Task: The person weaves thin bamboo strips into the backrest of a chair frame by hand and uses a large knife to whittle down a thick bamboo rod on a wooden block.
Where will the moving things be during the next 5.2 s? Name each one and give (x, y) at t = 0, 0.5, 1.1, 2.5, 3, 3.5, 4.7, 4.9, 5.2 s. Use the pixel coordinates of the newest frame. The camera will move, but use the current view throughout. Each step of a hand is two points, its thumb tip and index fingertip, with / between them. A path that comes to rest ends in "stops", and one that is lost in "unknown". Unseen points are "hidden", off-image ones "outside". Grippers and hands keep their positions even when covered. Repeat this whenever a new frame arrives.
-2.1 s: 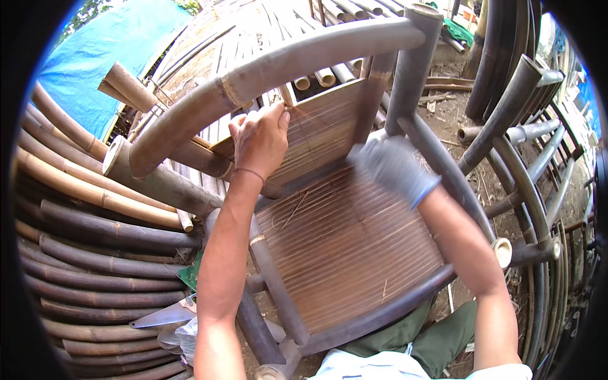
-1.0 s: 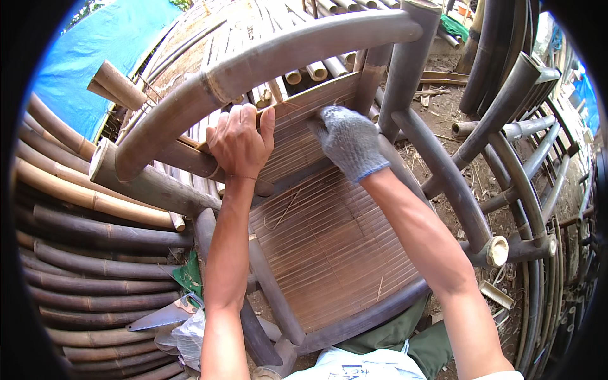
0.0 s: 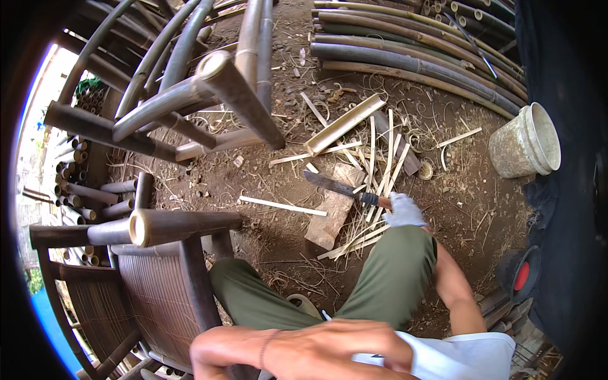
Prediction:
large knife with wooden handle: (350, 190) (355, 194) (410, 154) (354, 176) (330, 195) (332, 189) (339, 183) (353, 158) (348, 159)
wide split bamboo section: (345, 124) (361, 121) (364, 131) (292, 167) (306, 192) (309, 183) (310, 185) (316, 180) (332, 130)
left hand: outside (330, 136)/(334, 133) (352, 192)/(354, 182) (294, 191)/(287, 184) (313, 199)/(306, 192) (317, 198)/(310, 190) (358, 134)/(341, 104) (328, 155)/(322, 144) (328, 152)/(327, 144)
right hand: (387, 214)/(393, 198) (383, 215)/(383, 204) (402, 175)/(390, 171) (372, 216)/(362, 197) (358, 234)/(349, 208) (360, 230)/(352, 207) (349, 202)/(349, 189) (367, 183)/(366, 170) (361, 179)/(361, 180)

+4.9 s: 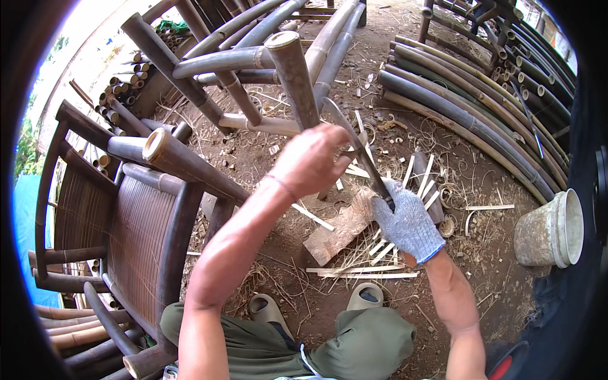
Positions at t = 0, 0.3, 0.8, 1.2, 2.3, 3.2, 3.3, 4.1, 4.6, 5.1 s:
large knife with wooden handle: (371, 171) (367, 175) (371, 187) (381, 200) (343, 196) (360, 170) (367, 172) (312, 237) (352, 194) (401, 168)
wide split bamboo section: (328, 182) (363, 142) (375, 125) (409, 159) stops
thin whittled bamboo slat: hidden hidden hidden (307, 145) (328, 179) (327, 175) (323, 177) (316, 204) (331, 243) (325, 245)
pale flat bamboo strip: hidden hidden hidden hidden hidden (337, 175) (338, 174) (380, 176) stops
left hand: (346, 154)/(344, 143) (348, 156)/(349, 148) (357, 127)/(353, 122) (282, 121)/(279, 110) (325, 180)/(323, 166) (386, 117)/(364, 100) (378, 125)/(357, 92) (303, 261)/(306, 261) (307, 296)/(308, 284) (297, 304)/(301, 294)
right hand: (375, 200)/(380, 190) (372, 199)/(372, 202) (376, 202)/(379, 201) (379, 214)/(379, 224) (349, 230)/(355, 212) (369, 198)/(379, 187) (373, 191)/(381, 188) (329, 255)/(342, 245) (361, 217)/(374, 220) (402, 192)/(402, 204)

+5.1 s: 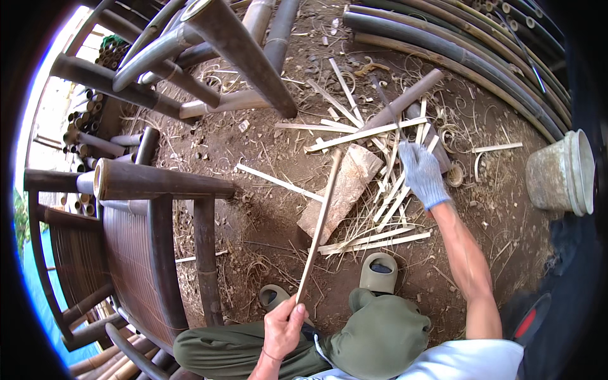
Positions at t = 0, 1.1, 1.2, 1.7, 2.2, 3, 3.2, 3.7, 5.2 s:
large knife with wooden handle: (393, 116) (323, 232) (396, 131) (332, 196) (315, 236) (374, 187) (375, 202) (377, 179) (351, 183)
thin whittled bamboo slat: (320, 226) (332, 218) (343, 225) (335, 219) (323, 222) (317, 257) (313, 263) (328, 224) (330, 230)
left hand: (303, 300)/(305, 287) (314, 300)/(317, 281) (318, 303)/(322, 284) (319, 262)/(333, 243) (310, 259)/(323, 249) (311, 282)/(322, 274) (305, 281)/(315, 273) (320, 258)/(319, 253) (316, 260)/(314, 249)
right hand: (400, 145)/(403, 158) (349, 234)/(361, 218) (390, 161)/(392, 174) (350, 221)/(370, 213) (342, 252)/(360, 234) (375, 215)/(373, 215) (380, 224)/(374, 217) (377, 226)/(382, 217) (358, 207)/(371, 204)

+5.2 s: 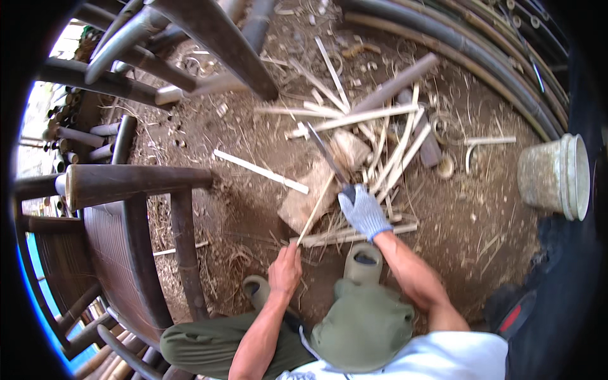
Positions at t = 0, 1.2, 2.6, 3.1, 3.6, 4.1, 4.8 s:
large knife with wooden handle: (334, 166) (353, 148) (296, 234) (322, 172) (285, 243) (372, 119) (377, 115)
thin whittled bamboo slat: (313, 217) (317, 229) (302, 199) (310, 227) (304, 208) (309, 253) (308, 257)
left hand: (298, 248)/(296, 237) (303, 250)/(314, 236) (298, 243)/(310, 239) (302, 283)/(303, 260) (288, 241)/(305, 226) (289, 295)/(307, 274) (289, 298)/(306, 277)
right hand: (342, 192)/(356, 188) (329, 180)/(332, 183) (321, 255)/(337, 234) (342, 192)/(358, 188) (316, 258)/(338, 238) (378, 162)/(385, 169) (386, 158)/(392, 165)

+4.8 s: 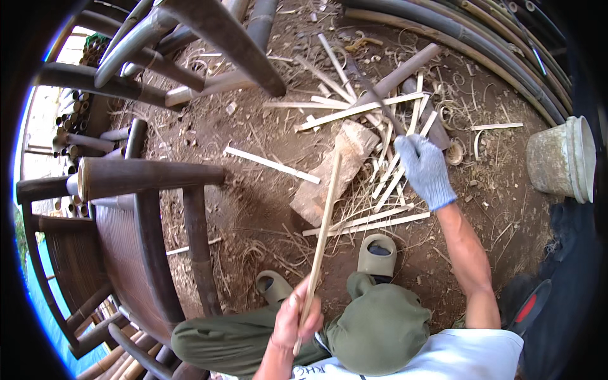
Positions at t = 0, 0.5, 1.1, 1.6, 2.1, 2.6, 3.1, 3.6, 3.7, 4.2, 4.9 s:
large knife with wooden handle: (382, 104) (330, 168) (350, 161) (233, 246) hidden hidden hidden hidden hidden hidden hidden
dark bamboo armchair with slatted seat: (118, 256) (118, 256) (118, 256) (118, 256) (118, 275) (117, 277) (114, 274) (113, 274) (114, 275) (114, 280) (95, 295)
thin whittled bamboo slat: (321, 247) (328, 226) (138, 228) (31, 244) (52, 279) (55, 268) (57, 265) (55, 260) (54, 260) (55, 268) (59, 265)
left hand: (301, 289)/(319, 268) (322, 265)/(325, 244) (115, 241)/(139, 200) unknown
right hand: (394, 145)/(400, 153) (351, 199)/(372, 193) (372, 176)/(379, 153) (106, 148)/(96, 115) (96, 193)/(86, 169) (97, 194)/(88, 174) (96, 189)/(89, 170) (96, 187)/(91, 169) (97, 185)/(91, 168) (97, 184)/(89, 171) (62, 247)/(49, 238)

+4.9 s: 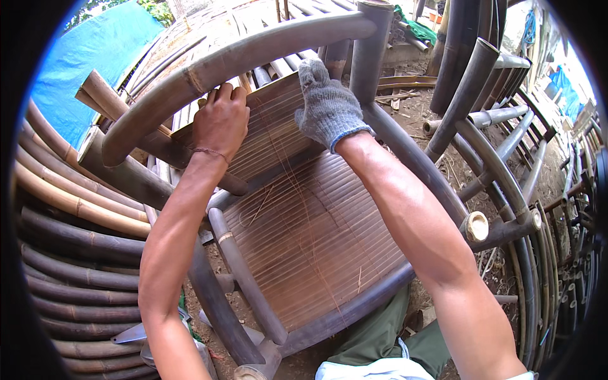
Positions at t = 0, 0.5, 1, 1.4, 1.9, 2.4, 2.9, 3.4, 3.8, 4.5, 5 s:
thin whittled bamboo slat: (261, 92) (250, 93) (244, 95) (248, 95) (244, 99) (248, 98) (247, 93) (249, 94) (247, 92) (244, 93) (253, 89)
thin reddish-brown binding cord: (282, 161) (282, 161) (327, 124) (278, 101) (255, 97) (255, 95) (276, 102) (285, 106) (258, 102) (323, 122) (364, 119)
left hand: (247, 111)/(238, 98) (241, 98)/(234, 98) (250, 92)/(239, 89) (233, 94)/(227, 109) (236, 93)/(233, 82) (246, 88)/(243, 84) (252, 86)/(247, 90) (245, 101)/(245, 104) (243, 119)/(242, 120) (239, 105)/(240, 98) (239, 115)/(234, 76)
right hand: (306, 106)/(308, 71) (264, 132)/(290, 120) (467, 160)/(457, 146) (324, 72)/(329, 64) (253, 84)/(256, 96) (253, 97)/(259, 98) (311, 82)/(317, 70) (327, 144)/(346, 130) (264, 129)/(259, 108) (481, 292)/(476, 291) (538, 249)/(540, 239)

